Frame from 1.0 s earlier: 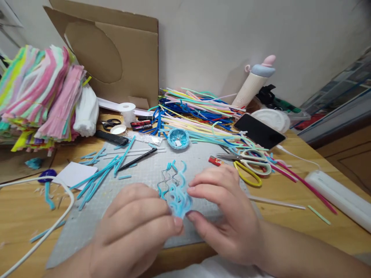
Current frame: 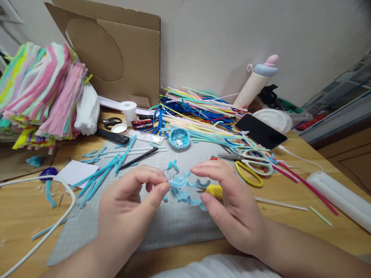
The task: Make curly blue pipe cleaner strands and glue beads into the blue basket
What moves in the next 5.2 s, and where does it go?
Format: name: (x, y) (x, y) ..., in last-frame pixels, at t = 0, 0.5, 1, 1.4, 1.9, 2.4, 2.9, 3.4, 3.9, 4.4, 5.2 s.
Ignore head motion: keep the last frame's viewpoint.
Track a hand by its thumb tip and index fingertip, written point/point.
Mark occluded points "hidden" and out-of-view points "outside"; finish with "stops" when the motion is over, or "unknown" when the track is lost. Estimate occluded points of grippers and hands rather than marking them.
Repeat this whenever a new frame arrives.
bunch of curly blue pipe cleaners: (183, 191) (181, 190) (183, 192) (189, 213) (192, 224) (189, 217) (191, 217) (192, 217) (169, 185) (177, 172) (196, 160)
left hand: (164, 183)/(164, 186) (173, 172)/(167, 178) (179, 180)/(171, 185) (191, 191)/(184, 196) (194, 200)/(195, 197) (191, 191)/(189, 188) (193, 196)/(186, 193) (192, 202)/(189, 193) (162, 169)/(160, 170) (182, 154)/(179, 154) (206, 156)/(204, 153)
right hand: (204, 195)/(193, 175) (193, 199)/(187, 183) (191, 196)/(186, 184) (189, 200)/(188, 202) (187, 204)/(186, 204) (191, 197)/(193, 200) (194, 197)/(195, 197) (193, 197)/(194, 201) (210, 174)/(205, 174) (238, 151)/(235, 150) (229, 148)/(223, 145)

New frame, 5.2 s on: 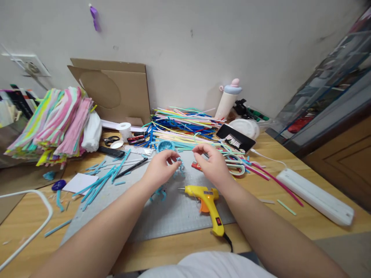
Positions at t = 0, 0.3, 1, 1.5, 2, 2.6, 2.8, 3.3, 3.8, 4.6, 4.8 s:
bunch of curly blue pipe cleaners: (179, 167) (179, 166) (180, 169) (180, 169) (180, 169) (180, 169) (180, 169) (180, 169) (179, 167) (170, 168) (168, 169)
left hand: (181, 162)/(181, 160) (180, 159)/(180, 157) (176, 152)/(175, 152) (151, 176)/(154, 163) (161, 241)/(168, 242) (140, 208)/(144, 190) (163, 203)/(170, 190) (157, 191)/(162, 185) (158, 173)/(163, 170) (154, 177)/(155, 175) (151, 173)/(152, 172)
right hand: (197, 155)/(193, 152) (192, 155)/(187, 152) (191, 155)/(187, 154) (208, 157)/(206, 156) (213, 218)/(216, 226) (212, 217)/(212, 216) (215, 214)/(218, 212) (194, 170)/(191, 166) (183, 160)/(182, 159) (178, 166)/(183, 166) (175, 170)/(180, 173)

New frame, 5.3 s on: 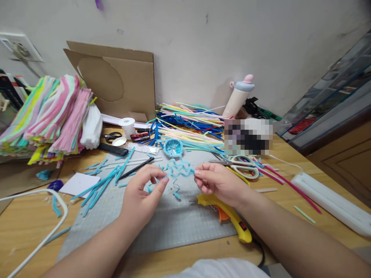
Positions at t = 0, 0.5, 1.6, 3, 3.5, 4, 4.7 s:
bunch of curly blue pipe cleaners: (180, 169) (180, 173) (178, 180) (174, 206) (174, 216) (171, 222) (174, 232)
left hand: (165, 179)/(166, 180) (158, 175)/(163, 169) (153, 179)/(167, 164) (171, 187)/(170, 192) (170, 191)/(171, 185) (184, 210)/(187, 214) (187, 210)/(185, 215)
right hand: (193, 172)/(198, 179) (194, 177)/(201, 182) (192, 182)/(200, 185) (194, 198)/(190, 199) (189, 209)/(190, 210) (188, 212)/(184, 213) (182, 208)/(182, 210)

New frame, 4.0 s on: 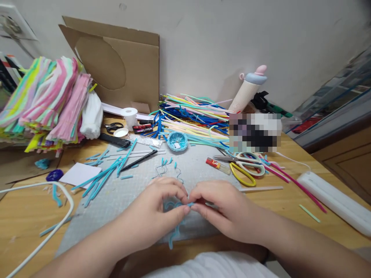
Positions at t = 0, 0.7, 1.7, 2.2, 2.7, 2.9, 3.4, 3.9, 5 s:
bunch of curly blue pipe cleaners: (175, 216) (179, 227) (162, 201) (156, 194) (155, 189) (161, 188) (172, 199) (175, 207) (175, 205)
yellow hot glue gun: (235, 208) (235, 208) (235, 208) (225, 201) (263, 167) (249, 151) (217, 177) (215, 185) (219, 190)
left hand: (191, 206)/(193, 209) (195, 206)/(192, 211) (167, 175)/(169, 178) (164, 169)/(168, 175) (158, 166)/(156, 169) (160, 171)/(160, 168) (171, 182)/(171, 182) (175, 187)/(172, 188) (174, 190)/(168, 191)
right hand: (195, 207)/(190, 208) (189, 204)/(188, 205) (227, 202)/(238, 212) (229, 205)/(240, 214) (263, 165)/(255, 178) (241, 152)/(232, 157) (215, 194)/(204, 192) (217, 204)/(209, 200) (217, 205)/(214, 209)

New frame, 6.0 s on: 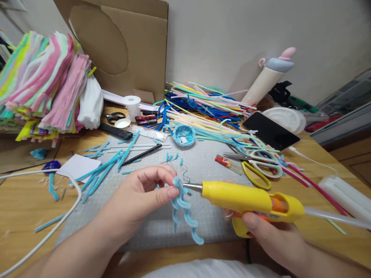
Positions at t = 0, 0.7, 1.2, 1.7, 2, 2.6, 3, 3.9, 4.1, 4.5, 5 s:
bunch of curly blue pipe cleaners: (183, 208) (182, 202) (173, 190) (163, 183) (163, 184) (176, 202) (183, 219) (184, 218) stops
yellow hot glue gun: (250, 204) (244, 203) (247, 167) (237, 176) (224, 168) stops
thin wavy wire with fuzzy blue tips: (185, 173) (185, 173) (185, 173) (185, 173) (185, 173) (193, 189) (207, 203) (202, 206) (203, 202) (206, 203) (208, 201)
left hand: (181, 191)/(174, 191) (181, 187)/(173, 189) (170, 174)/(163, 177) (157, 165)/(152, 165) (160, 166)/(154, 166) (178, 183)/(170, 184) (185, 193)/(180, 193) (185, 192)/(180, 195) stops
right hand: (236, 214)/(228, 216) (228, 211)/(223, 214) (238, 171)/(232, 183) (235, 175)/(250, 186) (190, 166)/(190, 167) (196, 178)/(197, 185) (206, 186)/(209, 192) (208, 193)/(210, 203) (205, 187)/(210, 195) (200, 190)/(201, 191) (203, 188)/(206, 190)

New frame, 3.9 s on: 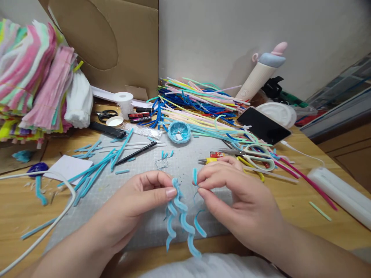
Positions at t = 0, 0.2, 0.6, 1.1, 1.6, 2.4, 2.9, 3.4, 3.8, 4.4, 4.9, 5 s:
bunch of curly blue pipe cleaners: (179, 216) (178, 213) (179, 215) (178, 214) (180, 217) (184, 221) (183, 223) stops
thin wavy wire with fuzzy blue tips: (198, 202) (198, 199) (201, 199) (203, 198) (197, 205) (194, 214) stops
left hand: (180, 189)/(175, 193) (178, 187)/(173, 189) (179, 187)/(174, 191) (178, 188)/(173, 191) (181, 190)/(177, 192) (184, 198)/(180, 197) stops
right hand: (203, 189)/(205, 199) (200, 183)/(205, 192) (195, 187)/(196, 188) (198, 184)/(201, 187) (199, 195)/(194, 200) (197, 200)/(193, 208) (197, 201)/(194, 209) (195, 202)/(190, 209) (190, 202)/(186, 198) (193, 200)/(184, 204) (194, 199)/(186, 202) (194, 198)/(185, 201)

